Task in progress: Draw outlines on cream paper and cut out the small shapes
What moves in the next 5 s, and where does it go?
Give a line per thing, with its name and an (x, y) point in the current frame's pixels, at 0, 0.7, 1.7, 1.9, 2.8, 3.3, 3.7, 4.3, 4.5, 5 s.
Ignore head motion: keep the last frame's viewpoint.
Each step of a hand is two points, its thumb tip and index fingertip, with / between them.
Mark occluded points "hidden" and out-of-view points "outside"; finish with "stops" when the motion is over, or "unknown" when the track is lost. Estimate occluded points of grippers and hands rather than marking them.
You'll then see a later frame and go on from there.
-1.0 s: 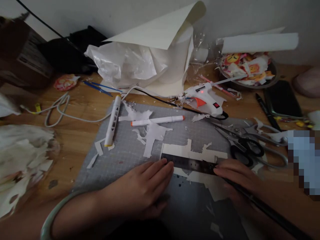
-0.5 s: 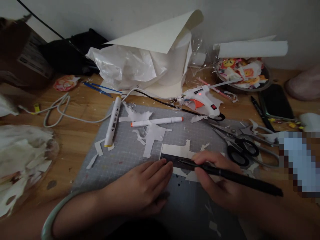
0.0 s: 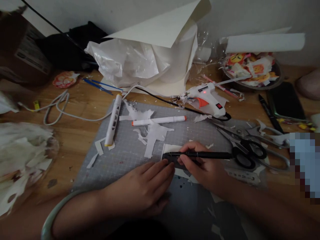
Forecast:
black marker pen: (199, 155) (198, 154) (197, 154) (198, 153) (204, 154) (206, 153) (206, 152) (207, 152) (206, 152) (209, 151)
left hand: (168, 196)/(174, 175) (169, 193)/(174, 175) (168, 192)/(174, 175) (169, 193)/(174, 175) (169, 192)/(174, 175) (170, 191)/(174, 174) (169, 191)/(174, 174) (169, 191)/(174, 175) (169, 190)/(174, 174) (168, 188)/(174, 173)
right hand: (180, 156)/(180, 154) (181, 156)/(179, 153) (181, 155)/(180, 153) (181, 155)/(180, 154) (184, 154)/(185, 158) (186, 154)/(187, 158) (187, 154)/(188, 158) (187, 154)/(189, 158) (186, 154)/(188, 158) (189, 151)/(190, 153)

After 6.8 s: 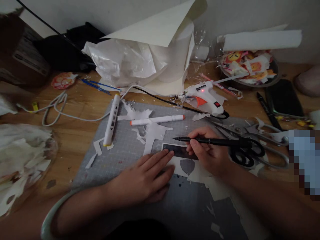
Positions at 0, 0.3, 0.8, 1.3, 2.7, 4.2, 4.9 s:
black marker pen: (210, 141) (209, 143) (208, 142) (205, 142) (199, 142) (200, 141) (205, 140)
right hand: (189, 141)/(189, 139) (187, 143)/(187, 141) (186, 142)/(187, 140) (183, 144)/(184, 143) (181, 144)/(181, 143) (183, 144)/(183, 145) (186, 142)/(187, 146)

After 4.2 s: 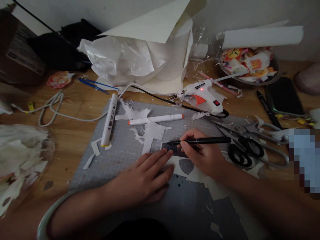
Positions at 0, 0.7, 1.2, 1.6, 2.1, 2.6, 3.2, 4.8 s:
black marker pen: (199, 141) (204, 140) (205, 140) (206, 140) (206, 140) (212, 140) (196, 159) (278, 115)
steel ruler: (207, 157) (207, 158) (207, 158) (207, 158) (207, 158) (207, 159) (205, 159) (255, 150)
left hand: (165, 183)/(171, 169) (165, 182)/(171, 169) (165, 182)/(171, 169) (165, 182)/(172, 168) (165, 182)/(172, 168) (165, 185)/(172, 172) (168, 195)/(168, 186) (167, 193)/(170, 183)
right hand: (181, 144)/(182, 145) (185, 142)/(186, 145) (185, 142)/(187, 145) (185, 141)/(188, 145) (185, 142)/(187, 144) (189, 141)/(190, 142) (188, 155)/(185, 156) (258, 109)/(269, 106)

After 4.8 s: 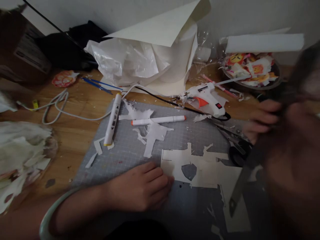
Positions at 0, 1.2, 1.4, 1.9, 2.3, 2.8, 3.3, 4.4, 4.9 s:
black marker pen: (280, 120) (191, 175) (195, 167) (188, 168) (195, 154) (190, 153) stops
steel ruler: (258, 153) (184, 172) (180, 172) (178, 175) stops
left hand: (169, 193)/(171, 183) (168, 192)/(179, 188) (167, 193)/(179, 188) (167, 196)/(176, 186) (167, 198)/(174, 185) (168, 199)/(171, 187) (165, 209)/(181, 205) (167, 217)/(179, 206) (168, 208)/(180, 188)
right hand: (260, 113)/(271, 110) (185, 161)/(184, 164) (184, 160)/(184, 163) (187, 162)/(183, 168) (182, 154)/(184, 157) (179, 155)/(179, 153) (181, 152)/(181, 154) stops

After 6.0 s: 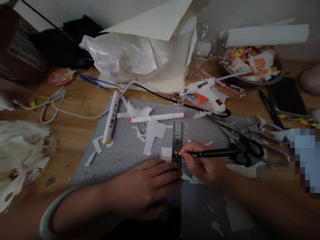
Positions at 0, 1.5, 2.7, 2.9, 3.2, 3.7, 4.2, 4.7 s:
black marker pen: (206, 153) (200, 149) (204, 150) (204, 150) (210, 145) (213, 133) (224, 147) (225, 147)
left hand: (167, 208)/(182, 184) (167, 207)/(182, 184) (166, 205)/(183, 184) (166, 206)/(183, 184) (166, 206)/(183, 184) (166, 204)/(182, 184) (167, 199)/(182, 185) (168, 199)/(182, 185)
right hand: (185, 154)/(180, 158) (180, 151)/(177, 156) (182, 149)/(177, 151) (182, 149)/(178, 151) (184, 146)/(180, 148) (192, 134)/(190, 138) (189, 138)/(196, 140) (190, 137)/(197, 139)

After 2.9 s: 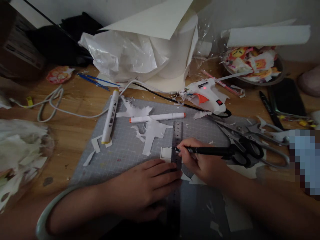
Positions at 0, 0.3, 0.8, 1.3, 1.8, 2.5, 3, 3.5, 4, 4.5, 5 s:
black marker pen: (204, 151) (210, 146) (213, 133) (224, 148) (225, 148) (221, 154) (222, 157) (222, 156) (221, 157) (225, 157) (223, 152)
left hand: (166, 207)/(182, 184) (166, 207)/(182, 185) (165, 204)/(182, 185) (166, 200)/(182, 185) stops
right hand: (182, 149)/(178, 152) (184, 146)/(180, 148) (193, 134)/(190, 138) (189, 138)/(196, 140) (190, 137)/(197, 139) (188, 139)/(196, 142) (188, 142)/(196, 144) (188, 142)/(196, 144) (189, 140)/(196, 144) (189, 139)/(198, 144) (195, 136)/(201, 136)

